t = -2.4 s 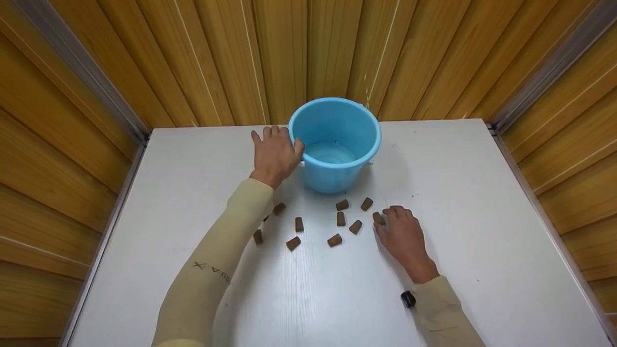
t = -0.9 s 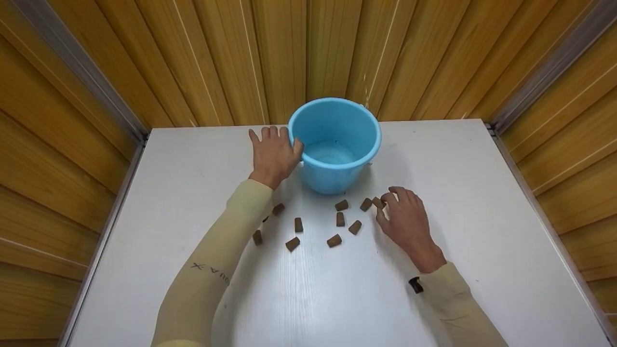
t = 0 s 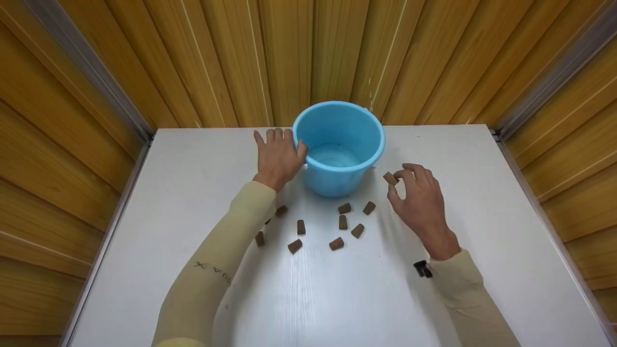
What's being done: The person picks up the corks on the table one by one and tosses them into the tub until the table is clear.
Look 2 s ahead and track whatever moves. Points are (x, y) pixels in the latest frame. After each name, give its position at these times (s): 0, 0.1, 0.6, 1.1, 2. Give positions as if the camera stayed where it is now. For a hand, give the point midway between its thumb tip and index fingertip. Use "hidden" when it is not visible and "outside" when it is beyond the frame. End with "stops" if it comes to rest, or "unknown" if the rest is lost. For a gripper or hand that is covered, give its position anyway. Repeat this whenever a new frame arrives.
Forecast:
brown cork: (390, 178) (390, 176) (388, 164) (386, 152) (364, 139)
right hand: (400, 184) (400, 182) (397, 169) (394, 159) (374, 145)

